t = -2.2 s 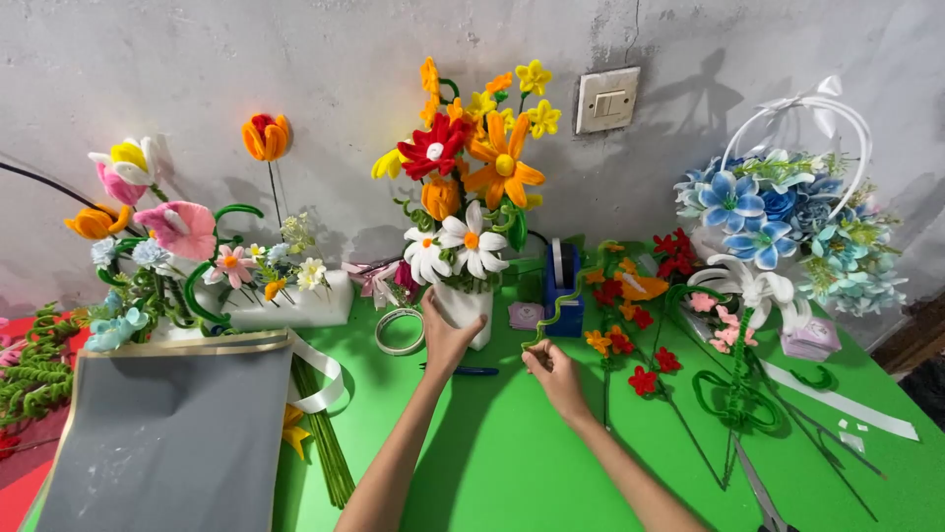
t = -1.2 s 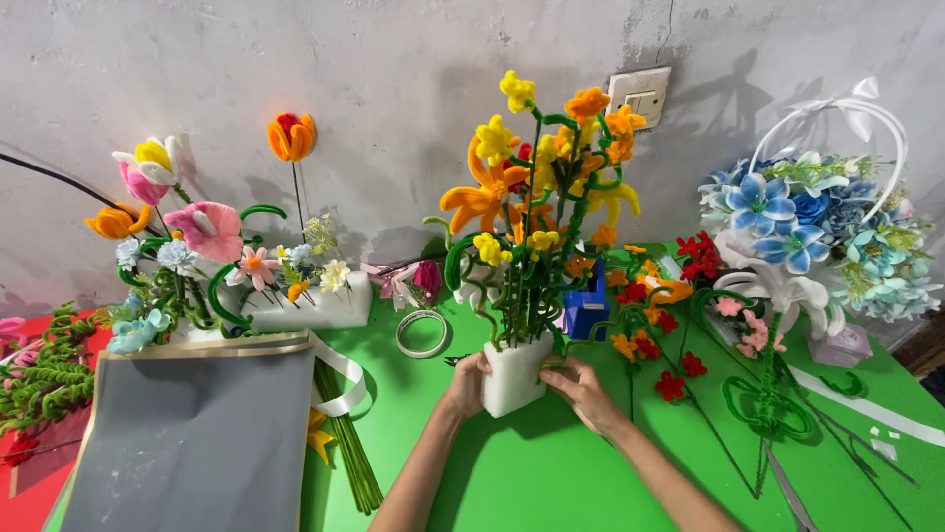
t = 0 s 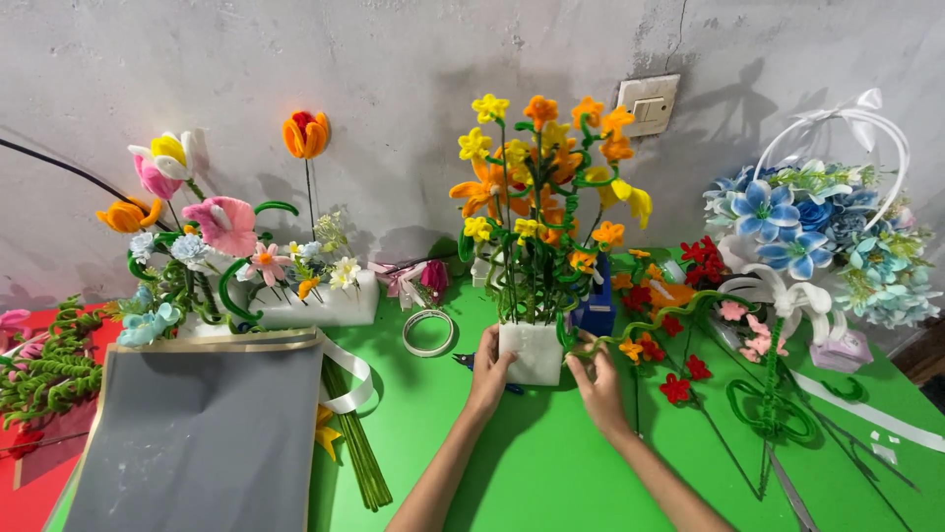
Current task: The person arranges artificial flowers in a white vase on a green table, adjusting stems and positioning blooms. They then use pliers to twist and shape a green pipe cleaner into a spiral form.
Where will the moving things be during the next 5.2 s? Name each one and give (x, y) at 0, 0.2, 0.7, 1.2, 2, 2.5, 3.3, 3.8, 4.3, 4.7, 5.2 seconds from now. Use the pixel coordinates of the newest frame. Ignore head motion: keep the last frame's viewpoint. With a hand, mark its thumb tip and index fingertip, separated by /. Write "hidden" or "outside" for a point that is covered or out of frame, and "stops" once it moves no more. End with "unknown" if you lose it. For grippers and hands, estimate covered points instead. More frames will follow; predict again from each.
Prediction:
pipe-cleaner flower arrangement in white foam base: (539, 248) (526, 247) (543, 247) (553, 248) stops
light green spiral pipe cleaner: (638, 327) (662, 340) (663, 341) (678, 298) (686, 326) (710, 341) (626, 392) (606, 300) (599, 270) (599, 266) (607, 277)
right hand: (566, 359)/(566, 354) (594, 347)/(588, 349) (592, 339)/(585, 342) (596, 321)/(590, 324) (594, 312)/(598, 312) (601, 321)/(603, 329) (565, 334)/(570, 336) (567, 338)/(587, 358) (567, 338)/(576, 347) (567, 338)/(579, 349) (568, 337)/(576, 338)

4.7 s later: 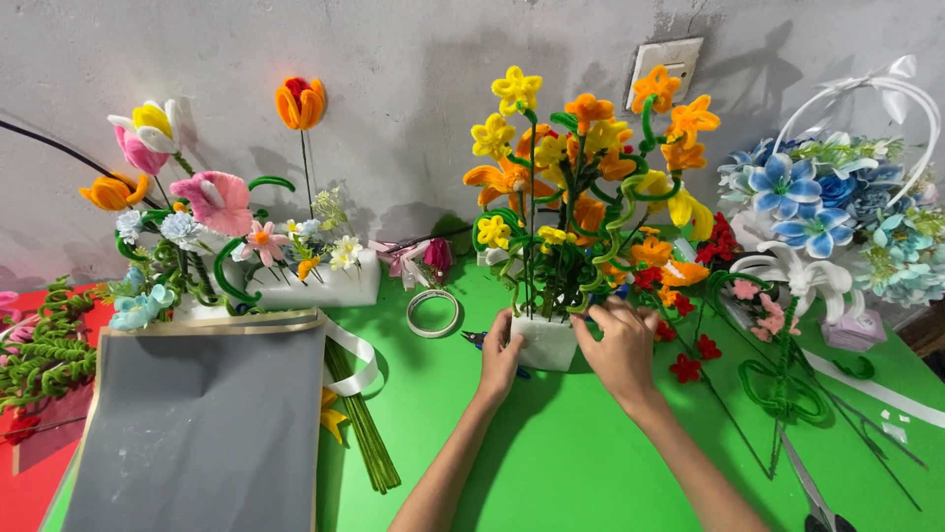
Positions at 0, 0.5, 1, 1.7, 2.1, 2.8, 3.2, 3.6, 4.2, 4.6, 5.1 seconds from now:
light green spiral pipe cleaner: (611, 244) (620, 255) (615, 275) (626, 279) (631, 284) (491, 357) (496, 362) (502, 358) (508, 355) (567, 294) (628, 283)
right hand: (577, 319)/(590, 330) (578, 317)/(586, 318) (576, 317)/(584, 312) (583, 317)/(585, 316) (583, 319)/(586, 324) (573, 322)/(574, 323) (573, 326)/(572, 331) (588, 338)/(576, 333) (589, 370)/(582, 362) (579, 341)/(578, 330) (575, 334)/(577, 327)

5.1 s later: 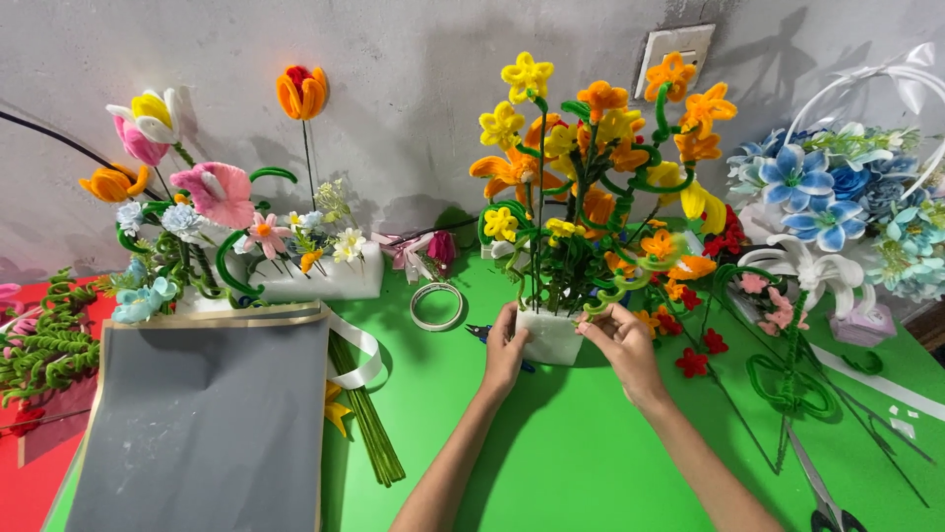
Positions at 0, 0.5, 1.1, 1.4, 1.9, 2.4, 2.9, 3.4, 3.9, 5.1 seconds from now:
light green spiral pipe cleaner: (635, 276) (620, 229) (613, 258) (579, 265) (636, 279) (618, 281) (614, 275) (595, 255) (597, 247) (579, 266)

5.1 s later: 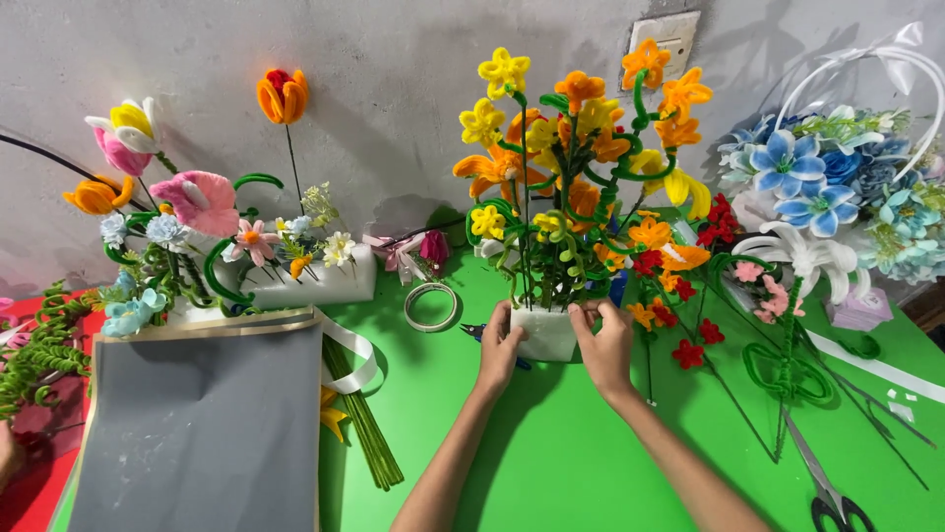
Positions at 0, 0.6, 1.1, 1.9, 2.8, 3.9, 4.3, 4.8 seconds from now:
light green spiral pipe cleaner: (570, 260) (574, 257) (570, 258) (571, 257) (568, 244) (589, 249) (606, 260) (608, 283)

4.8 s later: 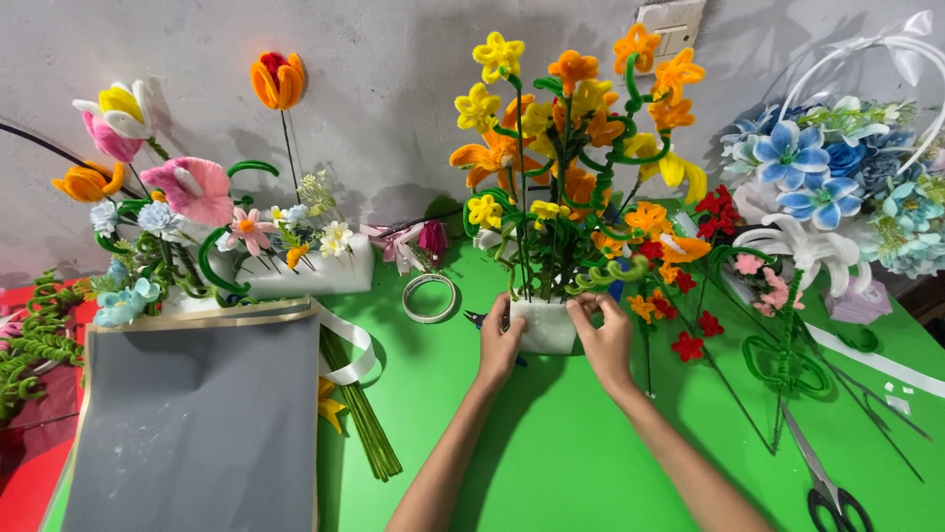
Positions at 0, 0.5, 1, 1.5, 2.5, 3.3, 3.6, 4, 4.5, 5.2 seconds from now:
light green spiral pipe cleaner: (608, 275) (625, 282) (629, 301) (618, 270) (583, 278) (610, 252) (608, 226) (618, 210) (615, 211) (603, 231)
right hand: (569, 306)/(574, 304) (571, 306)/(577, 312) (568, 307)/(579, 318) (584, 303)/(583, 287) (579, 289)/(589, 280) (593, 293)/(601, 290) (582, 286)/(576, 254) (576, 276)/(586, 239) (581, 271)/(593, 234) (593, 283)/(599, 252)

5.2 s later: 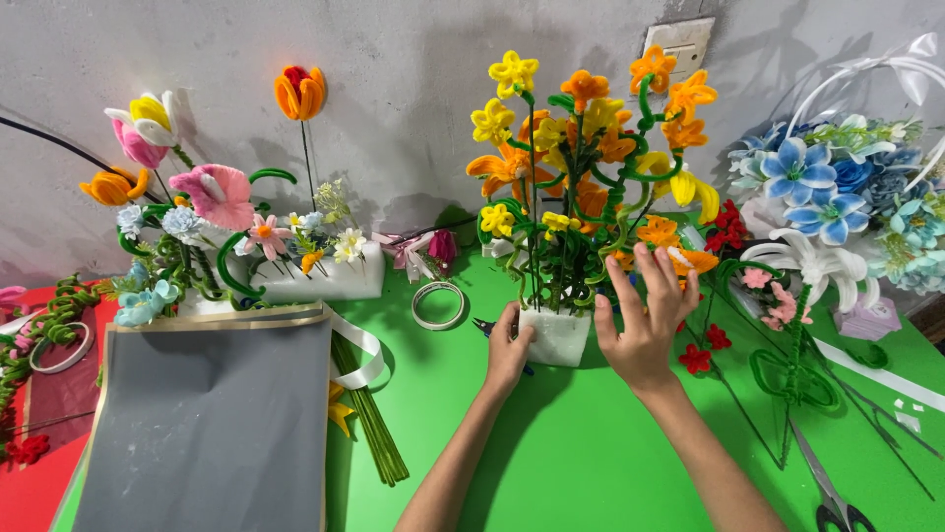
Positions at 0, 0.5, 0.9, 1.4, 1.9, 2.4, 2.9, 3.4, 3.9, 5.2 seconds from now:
pipe-cleaner flower arrangement in white foam base: (569, 216) (568, 215) (562, 207) (543, 197) (495, 171) (497, 161) stops
bunch of green floral stems: (371, 412) (371, 412) (371, 412) (371, 412) (371, 412) (371, 412) (371, 412) (371, 412) (371, 437) (423, 429)
left hand: (530, 338)/(535, 308) (529, 340)/(532, 314) (531, 336)/(529, 300) (521, 322)/(511, 286) (487, 288)/(476, 256) (488, 274)/(476, 241) (484, 275)/(454, 244) (449, 341)/(447, 309) (371, 379)/(373, 375) (398, 362)/(399, 365)
right hand: (603, 293)/(610, 262) (594, 331)/(604, 328) (563, 340)/(579, 306) (562, 339)/(574, 310) (562, 341)/(566, 304) (561, 341)/(565, 305) (564, 339)/(567, 303) (563, 341)/(566, 308) stops

